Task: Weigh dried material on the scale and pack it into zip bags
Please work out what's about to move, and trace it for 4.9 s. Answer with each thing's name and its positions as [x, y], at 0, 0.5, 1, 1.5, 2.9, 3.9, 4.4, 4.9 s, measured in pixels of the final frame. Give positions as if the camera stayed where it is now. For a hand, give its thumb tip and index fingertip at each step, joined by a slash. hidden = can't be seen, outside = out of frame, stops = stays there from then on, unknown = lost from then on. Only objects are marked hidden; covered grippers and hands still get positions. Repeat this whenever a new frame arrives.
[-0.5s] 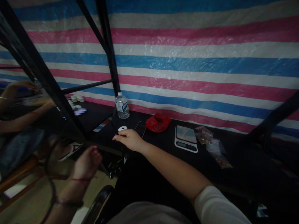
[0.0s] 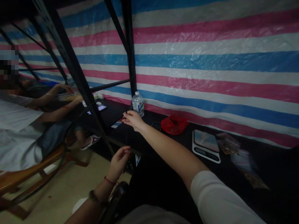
small clear plastic cup: hidden hidden hidden [203, 138] [203, 138] [202, 137] [202, 138] [193, 130]
left hand: [130, 150]/[130, 147] [112, 136]/[113, 133] [120, 131]/[122, 128] [117, 124]/[116, 122] [178, 121]/[179, 122] [179, 129]/[180, 126] [180, 130]/[180, 128] [176, 132]/[178, 127]
right hand: [123, 114]/[123, 115] [129, 120]/[128, 120] [146, 151]/[134, 150] [152, 132]/[152, 133] [223, 130]/[219, 127] [206, 134]/[205, 129] [205, 135]/[206, 128] [192, 131]/[193, 122]

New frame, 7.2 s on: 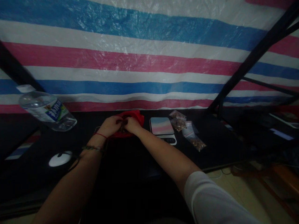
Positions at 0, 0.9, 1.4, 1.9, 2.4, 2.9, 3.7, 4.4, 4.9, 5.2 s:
left hand: [123, 123]/[125, 122] [117, 124]/[122, 123] [126, 134]/[126, 133] [125, 135]/[126, 132] [124, 133]/[124, 132] [123, 125]/[127, 122] [122, 122]/[127, 114] [124, 121]/[125, 116] [128, 124]/[127, 119] [115, 113]/[118, 116]
right hand: [122, 126]/[123, 126] [127, 127]/[127, 122] [130, 127]/[126, 127] [129, 129]/[125, 129] [130, 129]/[125, 128] [127, 128]/[125, 122] [127, 126]/[126, 118] [128, 124]/[128, 118] [126, 126]/[125, 121] [125, 125]/[125, 119]

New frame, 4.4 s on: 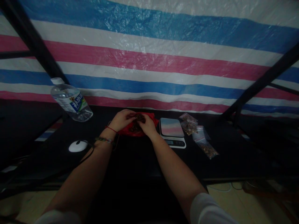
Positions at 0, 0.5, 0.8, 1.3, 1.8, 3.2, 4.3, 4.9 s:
small clear plastic cup: [140, 118] [139, 120] [138, 119] [162, 118] [176, 125] stops
clear zip bag: [200, 134] [200, 134] [200, 134] [200, 134] [200, 134] hidden [201, 127] [210, 119]
left hand: [136, 118]/[136, 114] [139, 121]/[138, 117] [128, 109]/[130, 112] [132, 114]/[133, 117] [138, 123]/[139, 122] [138, 130]/[140, 129] [142, 120]/[143, 119] [143, 120]/[144, 119]
right hand: [138, 122]/[139, 115] [136, 123]/[136, 118] [136, 121]/[136, 116] [158, 121]/[161, 115] [173, 127]/[176, 121] [190, 118]/[190, 116] [204, 124]/[206, 121] [216, 115]/[218, 115]

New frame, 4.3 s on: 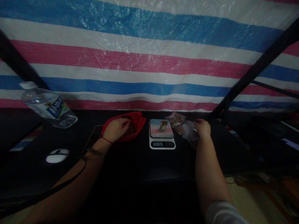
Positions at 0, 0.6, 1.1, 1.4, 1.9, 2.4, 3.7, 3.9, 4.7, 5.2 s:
clear zip bag: [191, 126] [198, 118] [145, 127] [141, 130] [140, 132] [139, 137] [140, 138] [142, 139] [140, 137] [140, 142]
left hand: [129, 123]/[131, 122] [130, 123]/[132, 121] [143, 131]/[145, 131] [141, 130]/[138, 133] [142, 138]/[145, 123] [143, 142]/[148, 128] [146, 145]/[146, 134] [149, 147]/[148, 133] [145, 146]/[144, 135] [142, 154]/[145, 136]
right hand: [194, 123]/[196, 120] [204, 114]/[205, 114] [145, 124]/[146, 125] [141, 133]/[144, 137] [143, 133]/[145, 131] [142, 138]/[139, 140] [156, 119]/[154, 120] [179, 105]/[172, 106] [166, 129]/[165, 119] [164, 129]/[164, 121]

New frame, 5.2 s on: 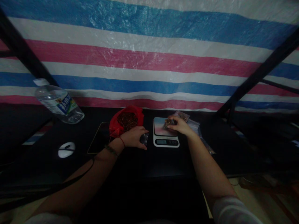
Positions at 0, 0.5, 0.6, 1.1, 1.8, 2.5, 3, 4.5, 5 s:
small clear plastic cup: [169, 123] [166, 122] [162, 124] [154, 129] [154, 127] [139, 118] [135, 116] [127, 125] [125, 126]
clear zip bag: [144, 139] [146, 132] [148, 131] [147, 131] [146, 131] [148, 142] [140, 144] [117, 141] [111, 134]
left hand: [146, 150]/[149, 133] [151, 139]/[151, 127] [153, 139]/[151, 126] [153, 137]/[151, 125] [153, 137]/[151, 126] [152, 149]/[156, 140] [141, 152]/[142, 148] [117, 147]/[119, 146] [115, 138]/[115, 137]
right hand: [168, 127]/[168, 119] [165, 126]/[164, 118] [161, 129]/[160, 121] [156, 134]/[156, 127] [156, 131]/[155, 122] [143, 122]/[140, 116] [137, 118]/[135, 119] [127, 130]/[124, 128] [126, 131]/[127, 129]

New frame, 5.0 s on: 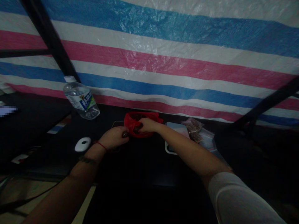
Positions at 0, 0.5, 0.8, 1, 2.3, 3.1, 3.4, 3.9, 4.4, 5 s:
small clear plastic cup: [138, 128] [142, 125] [144, 126] [145, 126] [179, 131] stops
clear zip bag: [125, 134] [128, 133] [130, 134] [129, 134] [153, 145] [159, 153] [160, 154] [160, 151] [162, 152] [155, 160]
left hand: [128, 138]/[129, 137] [131, 135]/[134, 131] [132, 138]/[137, 129] [132, 138]/[137, 130] [155, 147]/[155, 129] [127, 138]/[134, 135] [128, 136]/[130, 140] [133, 142]/[136, 142] [126, 144]/[128, 146] [142, 149]/[143, 148]
right hand: [139, 133]/[139, 130] [143, 131]/[138, 127] [144, 130]/[139, 129] [144, 131]/[138, 128] [168, 153]/[163, 128] [161, 146]/[149, 140] [163, 147]/[148, 142] [163, 142]/[150, 140] [165, 144]/[150, 141] [156, 160]/[142, 153]

